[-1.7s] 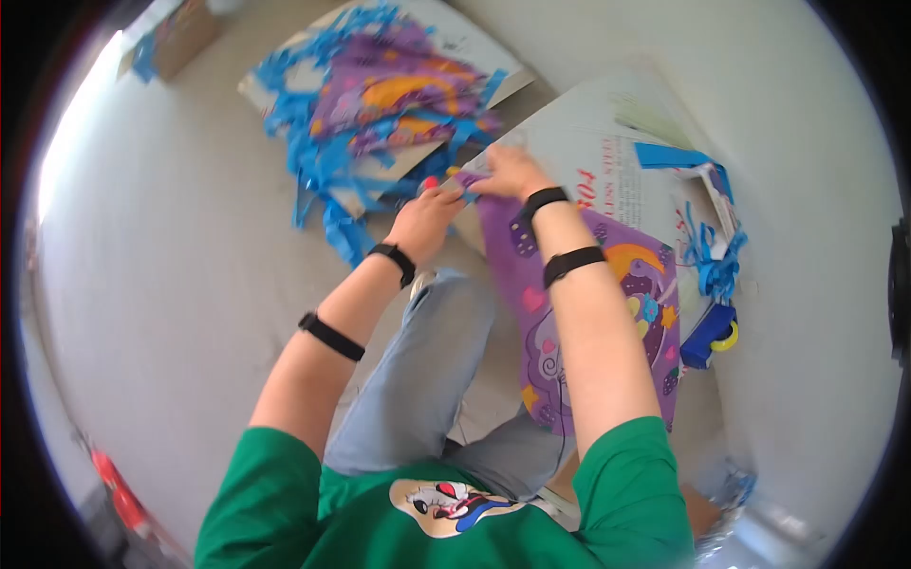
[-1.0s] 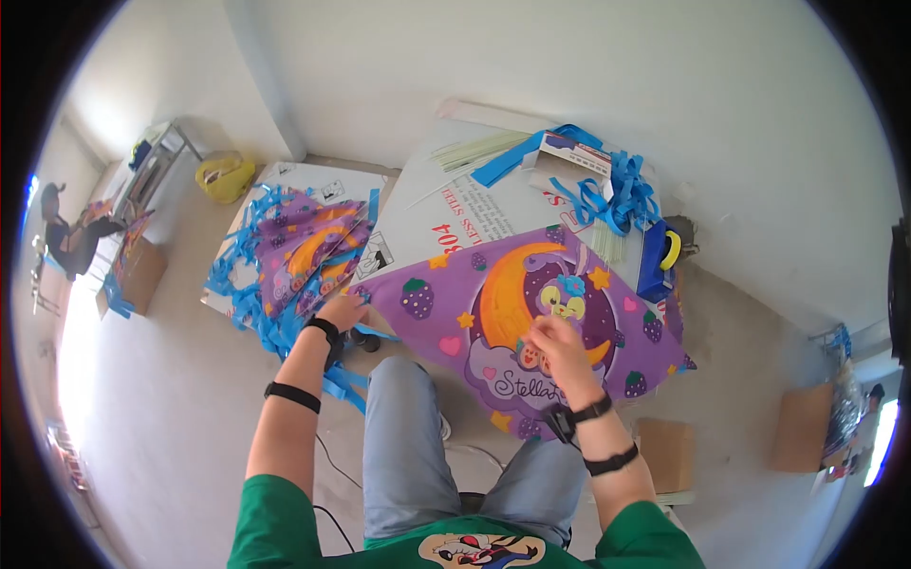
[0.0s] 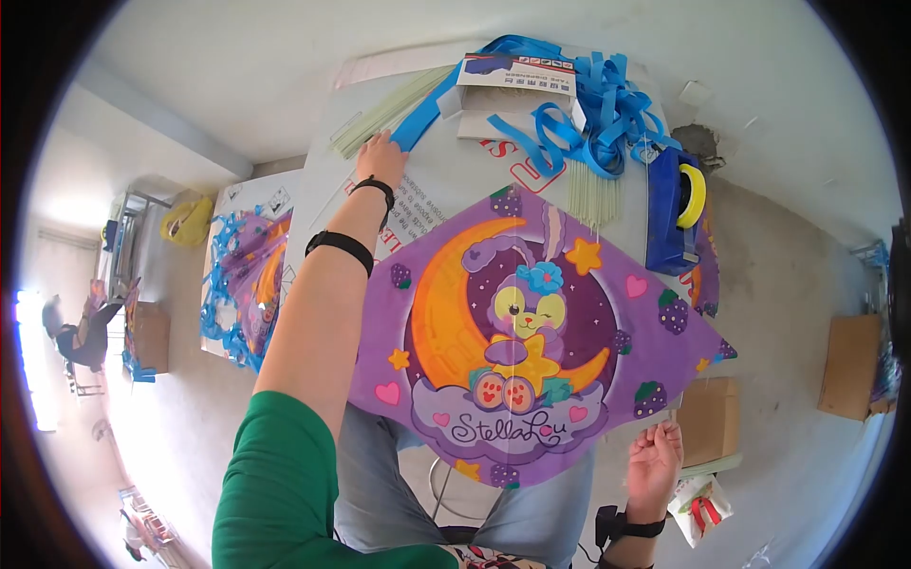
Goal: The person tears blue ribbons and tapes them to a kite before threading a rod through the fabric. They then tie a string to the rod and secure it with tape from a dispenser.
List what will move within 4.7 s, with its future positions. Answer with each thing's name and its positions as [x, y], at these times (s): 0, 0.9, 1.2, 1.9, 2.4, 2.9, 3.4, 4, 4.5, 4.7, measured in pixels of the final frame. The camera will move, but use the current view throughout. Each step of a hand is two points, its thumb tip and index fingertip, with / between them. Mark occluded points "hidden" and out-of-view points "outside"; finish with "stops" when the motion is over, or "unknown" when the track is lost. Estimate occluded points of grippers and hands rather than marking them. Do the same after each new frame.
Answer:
purple cartoon kite: [512, 339] [512, 339] [512, 339] [512, 339] [506, 326] [461, 268] [459, 284] stops
blue ribbon strip: [421, 117] [397, 89] [347, 85] outside [619, 552] [607, 535] [608, 537] [566, 510] outside outside
left hand: [403, 156]/[394, 146] [377, 108]/[373, 121] [311, 95]/[320, 100] [478, 511]/[498, 464] [485, 359]/[477, 316] [445, 282]/[441, 239] [449, 297]/[429, 261] [521, 495]/[529, 464] outside outside
right hand: [661, 430]/[665, 428] [664, 442]/[668, 441] [668, 469]/[675, 464] outside [675, 548]/[671, 541] [664, 518]/[662, 508] [651, 524]/[645, 515] [562, 540]/[555, 533] outside outside

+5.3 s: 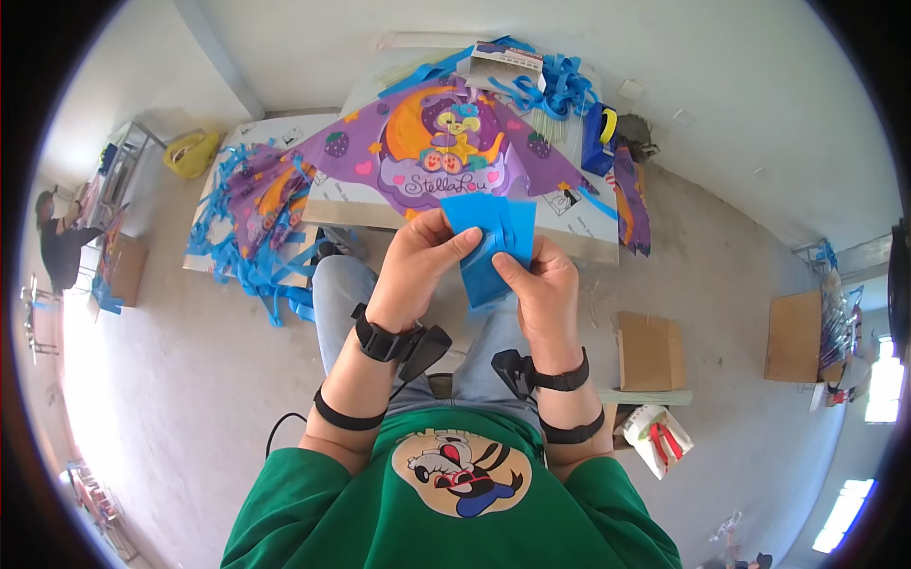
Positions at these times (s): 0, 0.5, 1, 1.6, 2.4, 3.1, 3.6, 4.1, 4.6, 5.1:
blue ribbon strip: [501, 256] [557, 256] [480, 238] [596, 268] [653, 315] [646, 301] [566, 198] [491, 247] [495, 249] [486, 256]
blue ribbon strip: [467, 220] [448, 227] [460, 226] [380, 218] [377, 41] [441, 56] [429, 61] stops
left hand: [474, 229]/[478, 224] [426, 212]/[433, 197] [463, 228]/[467, 218] [323, 159]/[324, 157] [417, 6]/[408, 7] [442, 64]/[453, 55] [520, 146]/[524, 132] [450, 198]/[456, 195] [468, 230]/[477, 225] [472, 246]/[476, 238]
right hand: [500, 252]/[503, 255] [595, 222]/[594, 224] [500, 246]/[492, 240] [670, 237]/[667, 235] [692, 317]/[688, 317] [669, 298]/[665, 299] [570, 205]/[575, 208] [510, 235]/[511, 231] [510, 244]/[521, 225] [495, 253]/[497, 250]

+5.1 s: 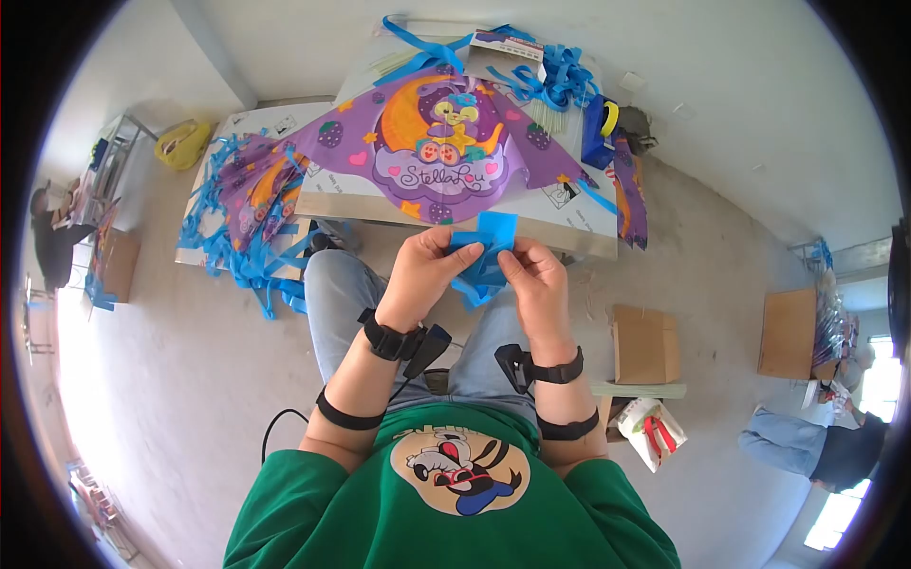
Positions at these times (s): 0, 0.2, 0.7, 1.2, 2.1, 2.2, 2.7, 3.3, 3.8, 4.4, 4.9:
blue ribbon strip: [490, 259] [488, 257] [492, 252] [468, 239] [513, 276] [513, 289] [558, 324] [487, 247] [497, 251] stops
left hand: [476, 249]/[480, 240] [471, 248]/[477, 237] [479, 251]/[483, 242] [464, 241]/[467, 238] [421, 275]/[421, 271] [413, 280]/[415, 280] [425, 244]/[419, 245] [489, 241]/[475, 220] [487, 243]/[477, 231] [484, 249]/[475, 244] [482, 234]/[482, 251]
right hand: [499, 256]/[501, 253] [502, 253]/[504, 255] [517, 242]/[518, 247] [540, 230]/[540, 228] [687, 284]/[681, 268] [755, 322]/[742, 311] [778, 346]/[780, 334] [506, 241]/[503, 230] [508, 242]/[515, 247] stops

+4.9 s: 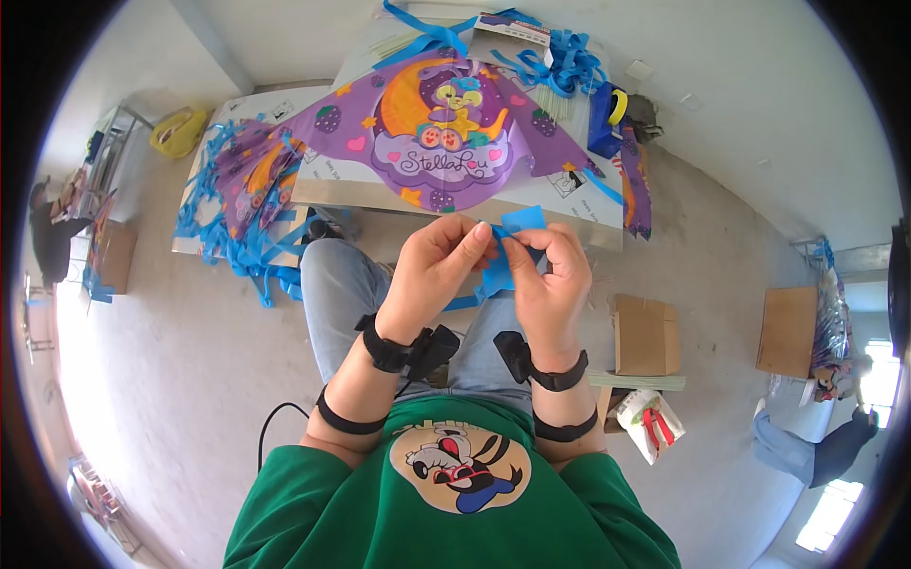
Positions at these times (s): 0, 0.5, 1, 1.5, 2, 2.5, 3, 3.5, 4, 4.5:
blue ribbon strip: [504, 253] [502, 253] [503, 254] [501, 255] [516, 256] [515, 261] [492, 274] [476, 256] [455, 238] [456, 234]
blue ribbon strip: hidden hidden hidden hidden [458, 244] [352, 262] [372, 350] [409, 241] [393, 206] [393, 210]
left hand: [487, 230]/[486, 247] [485, 229]/[480, 226] [486, 239]/[482, 232] [490, 244]/[474, 229] [443, 217]/[432, 203] [230, 256]/[221, 240] [155, 503]/[177, 517] [428, 237]/[426, 232] [440, 238]/[440, 236] [442, 243]/[442, 242]
right hand: [509, 241]/[522, 241] [515, 235]/[528, 240] [511, 237]/[524, 242] [511, 232]/[529, 242] [545, 228]/[547, 234] [577, 235]/[585, 213] [528, 232]/[531, 230] [482, 227]/[489, 224] [459, 217]/[472, 218] [460, 214]/[471, 219]

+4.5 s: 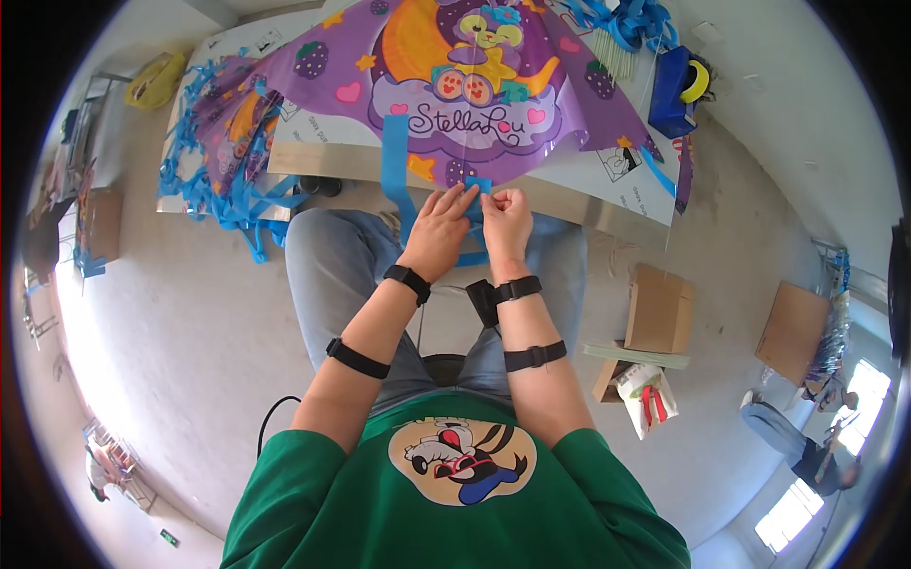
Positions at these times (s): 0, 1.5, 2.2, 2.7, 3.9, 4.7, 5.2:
blue ribbon strip: [397, 188] [406, 205] [407, 203] [407, 204] [418, 200] stops
right hand: [485, 196]/[497, 202] [487, 220]/[482, 191] [488, 218]/[483, 190] [489, 217]/[482, 190] [685, 136]/[684, 136] [695, 119]/[695, 120] [687, 126]/[688, 128]

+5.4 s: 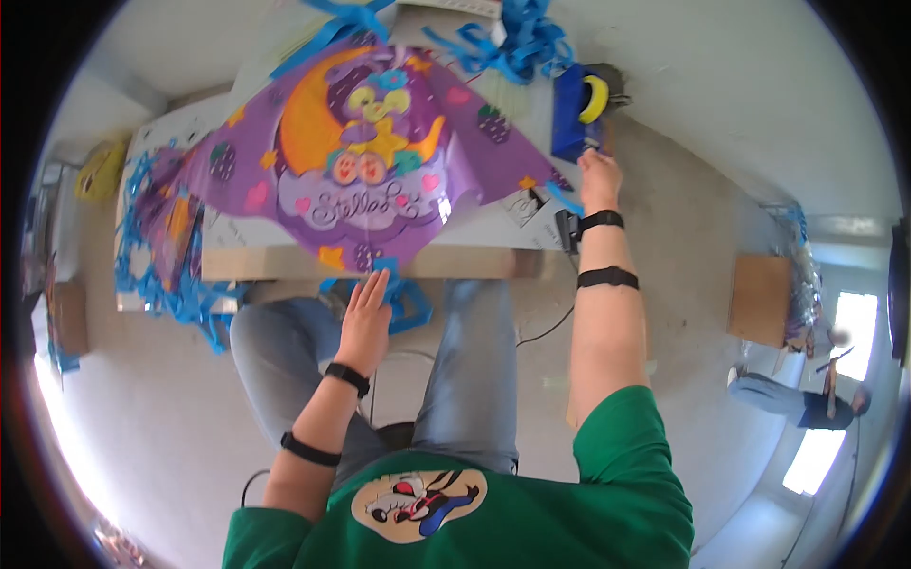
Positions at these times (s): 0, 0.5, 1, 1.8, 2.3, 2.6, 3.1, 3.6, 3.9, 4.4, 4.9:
blue ribbon strip: [403, 294] [394, 304] [388, 290] [386, 292] [388, 290] [390, 289] [390, 281] [393, 286] [389, 284] [383, 364] [383, 364]
blue ribbon strip: [337, 287] [325, 302] [320, 312] [319, 311] [318, 310] [318, 311] [318, 311] [323, 311] [320, 317] [364, 329] [411, 401]
piece of clear tape: [591, 147] [557, 168] [385, 251] [382, 256] [385, 254] [385, 254] [381, 258] hidden hidden hidden hidden
left hand: [383, 314]/[383, 315] [385, 316]/[384, 314] [385, 318]/[385, 312] [386, 317]/[386, 309] [384, 318]/[386, 310] [385, 317]/[386, 311] [385, 313]/[386, 308] [384, 313]/[386, 310] [376, 313]/[376, 306] [353, 326]/[362, 328] [395, 408]/[420, 375]
right hand: [585, 149]/[586, 150] [558, 163]/[561, 161] [387, 257]/[388, 249] [385, 255]/[398, 248] [390, 251]/[402, 246] [392, 250]/[403, 243] [380, 250]/[403, 255] [387, 261]/[409, 253] [387, 255]/[407, 255] [379, 344]/[381, 341] [415, 388]/[405, 407]

